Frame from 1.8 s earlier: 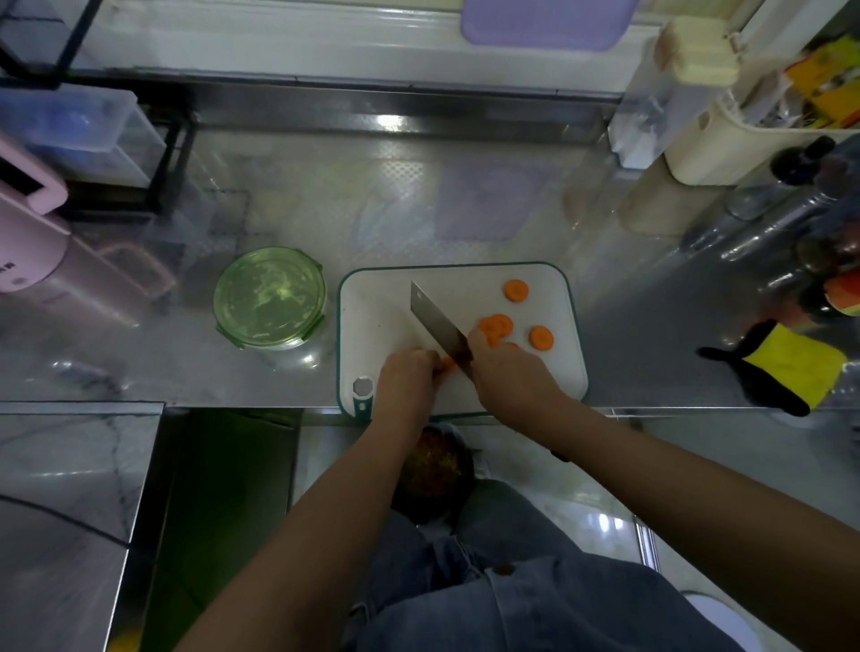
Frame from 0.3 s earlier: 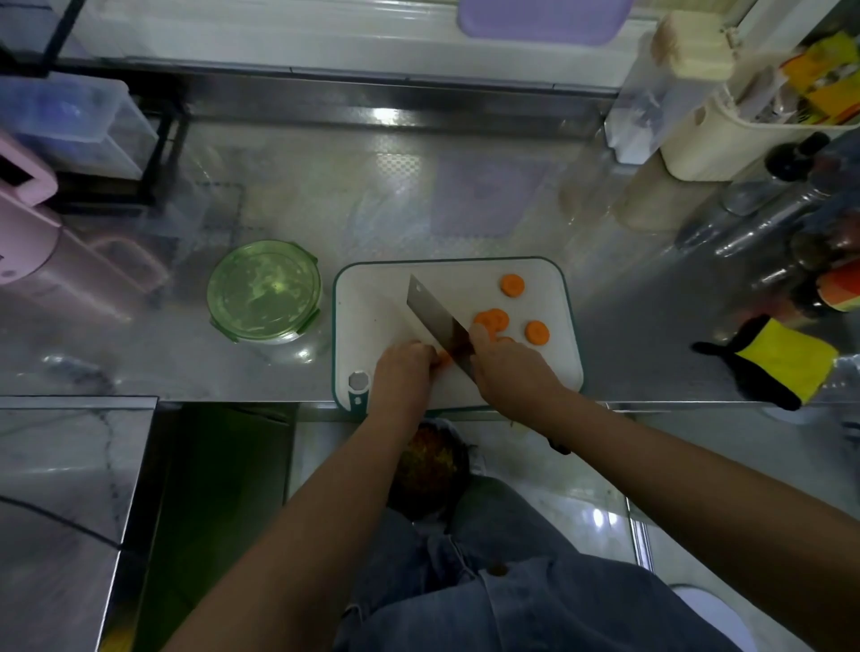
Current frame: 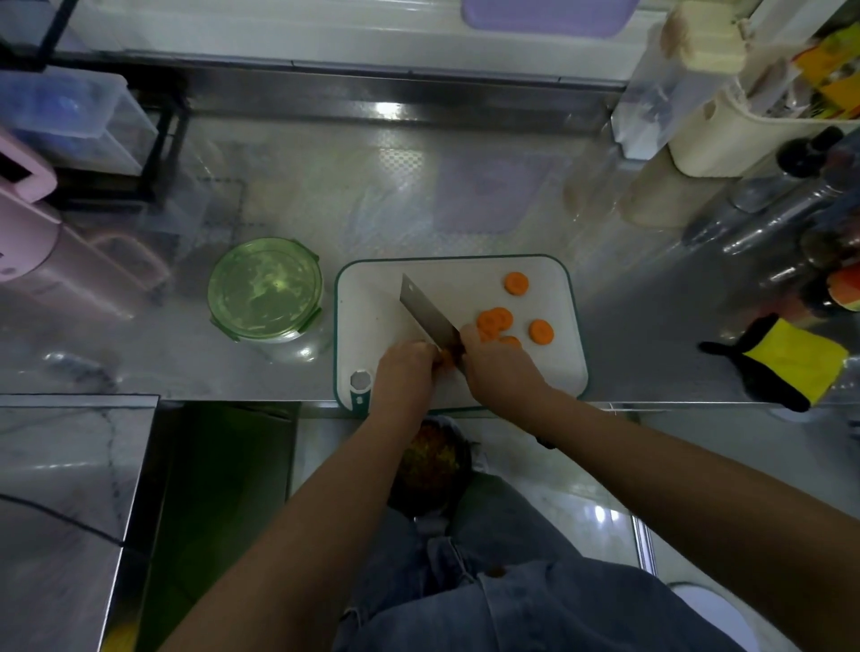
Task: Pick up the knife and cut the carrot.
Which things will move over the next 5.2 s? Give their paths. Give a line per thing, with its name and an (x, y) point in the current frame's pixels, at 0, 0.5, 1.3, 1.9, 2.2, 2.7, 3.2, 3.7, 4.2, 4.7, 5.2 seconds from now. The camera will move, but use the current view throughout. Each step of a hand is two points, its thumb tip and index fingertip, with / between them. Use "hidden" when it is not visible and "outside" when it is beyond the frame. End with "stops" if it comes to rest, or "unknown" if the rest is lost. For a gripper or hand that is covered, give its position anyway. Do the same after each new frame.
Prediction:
cleaver with black handle: (446, 335) (467, 330) (458, 339) (448, 338) (456, 335) (450, 340) (450, 336) (449, 340) (444, 339) (451, 334) (448, 346)
right hand: (467, 353)/(465, 341) (480, 344)/(487, 312) (480, 355)/(478, 333) (467, 357)/(468, 332) (470, 351)/(474, 327) (475, 356)/(471, 343) (462, 355)/(465, 337) (469, 353)/(468, 339) (465, 358)/(462, 343) (465, 348)/(469, 331) (477, 358)/(470, 342)

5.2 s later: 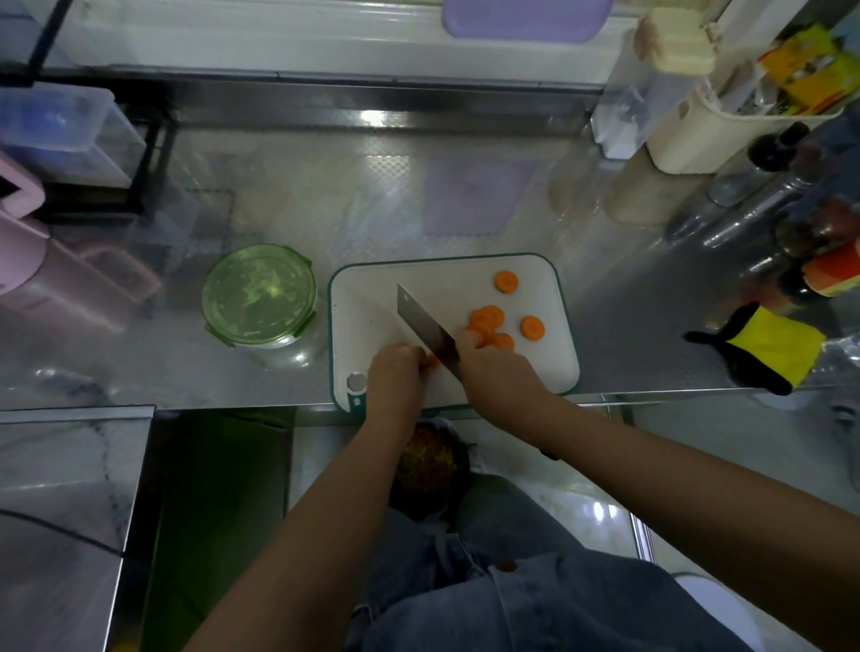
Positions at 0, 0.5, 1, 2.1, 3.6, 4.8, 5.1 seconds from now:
right hand: (471, 355)/(464, 339) (453, 358)/(456, 337) (462, 354)/(460, 340) (454, 343)/(457, 332) (450, 349)/(453, 340) stops

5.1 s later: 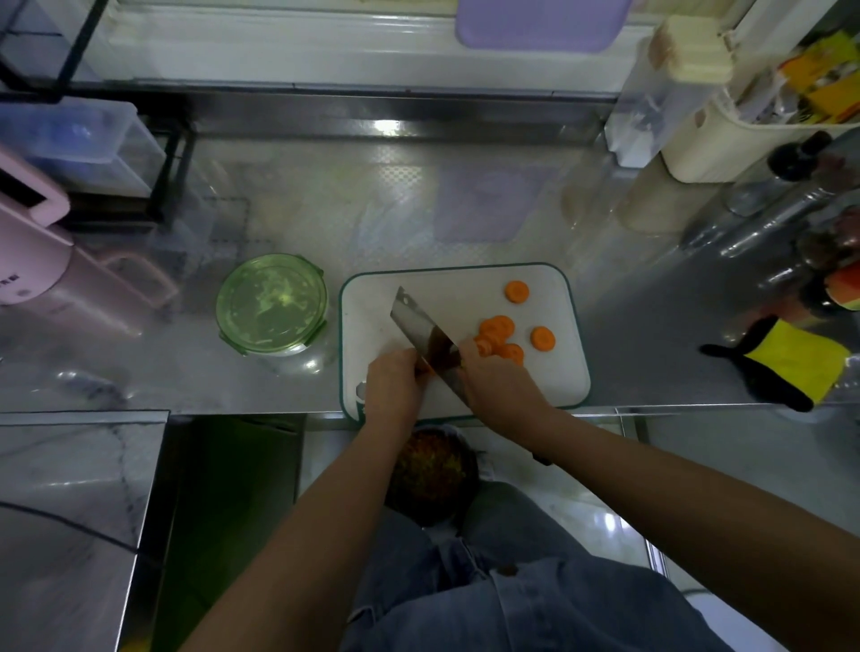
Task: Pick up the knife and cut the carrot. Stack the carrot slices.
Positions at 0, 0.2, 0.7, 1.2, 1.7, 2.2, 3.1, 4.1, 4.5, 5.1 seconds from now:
cleaver with black handle: (438, 351) (437, 350) (428, 349) (478, 340) (487, 334) (485, 323) (533, 296) (581, 307) (537, 319) (517, 343)
tapered carrot end: (422, 367) (422, 366) (421, 367) (422, 369) (416, 371) (417, 325) (419, 253) stops
pile of carrot slices: (497, 337) (497, 337) (497, 337) (497, 337) (497, 337) (497, 337) (497, 337) (499, 356) (481, 352) (481, 352)
round carrot slice: (542, 339) (542, 339) (542, 339) (542, 339) (542, 339) (542, 339) (542, 339) (542, 339) (524, 343) hidden
left hand: (422, 362)/(422, 373) (423, 362)/(422, 371) (417, 363)/(416, 374) (427, 364)/(420, 363) (428, 363)/(418, 366) (418, 305)/(412, 312) (465, 323)/(459, 320) (514, 334)/(496, 304) (433, 336)/(416, 323) (386, 362)/(346, 331)
right hand: (459, 365)/(462, 354) (461, 364)/(460, 353) (453, 381)/(451, 367) (487, 348)/(499, 324) (497, 344)/(503, 317) (490, 330)/(496, 335) (537, 297)/(539, 302) (587, 316)/(590, 319) (548, 343)/(550, 334) (523, 367)/(531, 352)

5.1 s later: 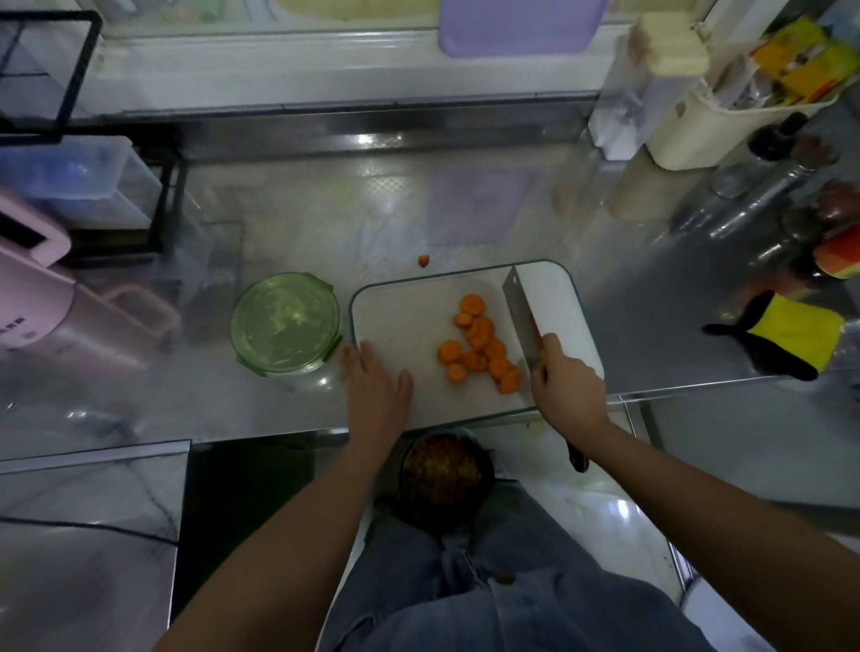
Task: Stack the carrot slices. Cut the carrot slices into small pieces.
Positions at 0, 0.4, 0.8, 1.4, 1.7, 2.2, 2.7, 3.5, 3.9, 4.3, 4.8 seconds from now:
cleaver with black handle: (531, 340) (533, 340) (498, 334) (511, 336) (502, 334) (528, 325) (539, 323) (571, 306) (567, 313) (559, 320) (572, 320)
white cutting board with green rim: (474, 344) (503, 337) stops
pile of carrot slices: (480, 351) (504, 344) (467, 345) (460, 347) (461, 341) (460, 331) (469, 325) stops
round carrot slice: (472, 305) (472, 305) (465, 293) (453, 291) stops
small stack of carrot slices: hidden hidden hidden hidden hidden hidden (480, 358) (513, 316) (535, 322) (537, 331) (545, 341)
left hand: (403, 370)/(360, 344) (415, 360)/(385, 336) (406, 362)/(385, 336) (412, 366)/(388, 332) (471, 390)/(460, 359) (486, 384)/(483, 363) (489, 359)/(479, 349) (508, 309)/(505, 306) (530, 314)/(522, 310) (535, 325)/(528, 327) (546, 332)/(536, 337)
right hand: (539, 363)/(545, 347) (533, 368)/(543, 359) (504, 358)/(511, 341) (516, 359)/(524, 346) (512, 351)/(518, 346) (538, 336)/(539, 333) (552, 333)/(550, 328) (581, 324)/(582, 320) (582, 331)/(583, 320) (573, 343)/(572, 328) (583, 332)/(582, 325)

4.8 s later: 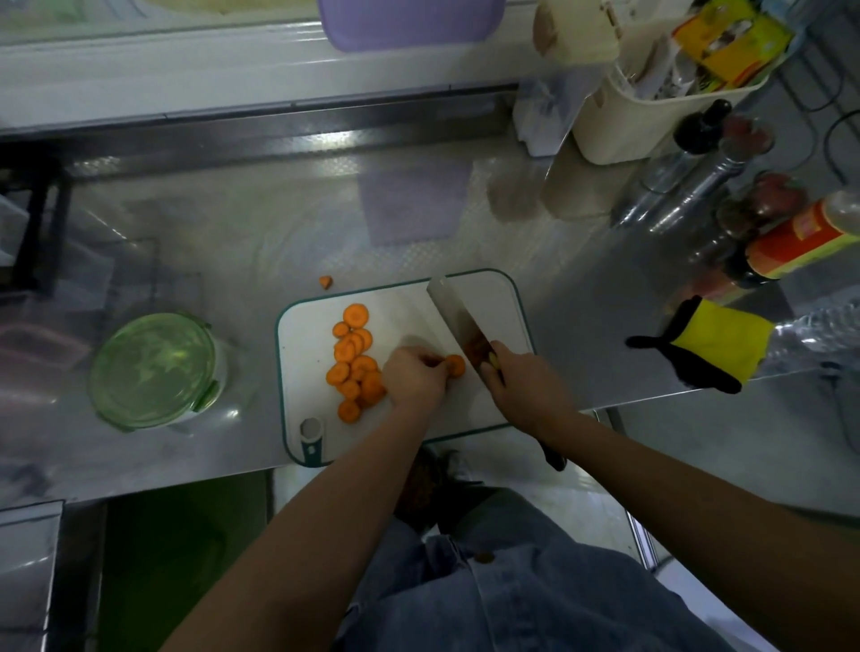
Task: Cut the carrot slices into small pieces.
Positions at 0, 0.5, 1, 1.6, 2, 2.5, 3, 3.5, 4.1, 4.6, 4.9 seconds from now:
cleaver with black handle: (474, 345) (470, 352) (463, 349) (466, 357) (460, 350) (463, 355) (455, 353) (460, 361) (454, 355) (458, 359) (460, 362)
right hand: (482, 360)/(488, 349) (480, 369)/(482, 349) (474, 369)/(480, 354) (481, 376)/(481, 361) (470, 368)/(476, 356) (475, 373)/(479, 358) (468, 371)/(474, 359) (475, 381)/(477, 361) (467, 377)/(472, 362) (474, 381)/(478, 363) (478, 384)/(480, 364)

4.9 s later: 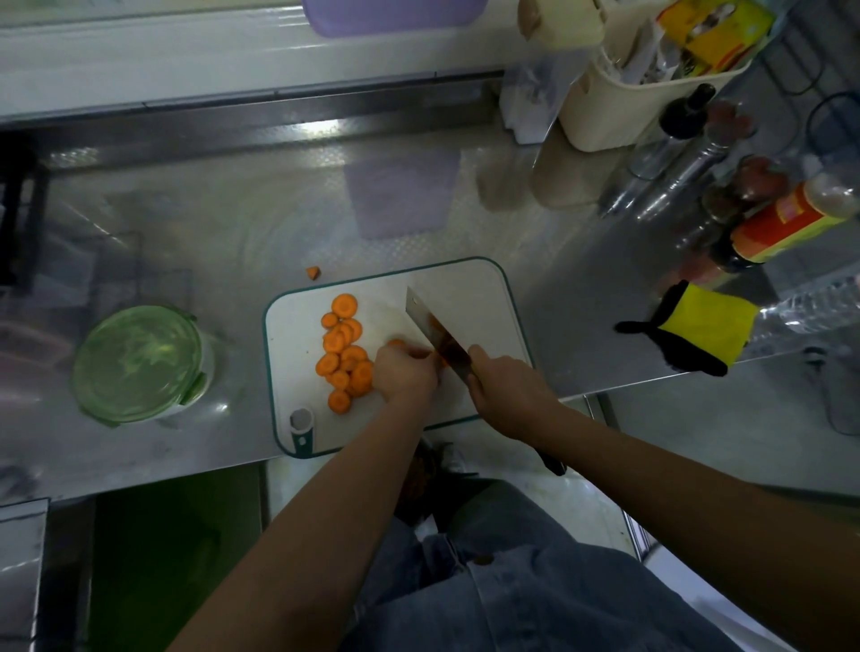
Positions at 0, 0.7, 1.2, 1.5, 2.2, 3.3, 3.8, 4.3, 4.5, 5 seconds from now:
cleaver with black handle: (450, 350) (453, 343) (478, 328) (447, 343) (418, 359) (496, 320) (498, 317) (497, 314) (498, 315) (488, 317)
small stack of carrot slices: (438, 360) (439, 359) (447, 356) (447, 356) (447, 356) (447, 356) (447, 356) (452, 354) (452, 356) (456, 344)
left hand: (438, 347)/(436, 360) (442, 349)/(435, 357) (429, 338)/(435, 366) (433, 312)/(443, 345) (392, 331)/(407, 363) (423, 348)/(418, 344) (423, 323)/(425, 316) (444, 377)/(453, 338) (449, 379)/(456, 340) (457, 349)/(450, 335)
right hand: (469, 371)/(470, 351) (465, 363)/(471, 347) (488, 347)/(493, 341) (466, 372)/(466, 355) (438, 348)/(441, 348) (507, 347)/(513, 349) (513, 346)/(516, 350) (508, 345)/(512, 347) (509, 345)/(513, 348) (501, 347)/(503, 345)

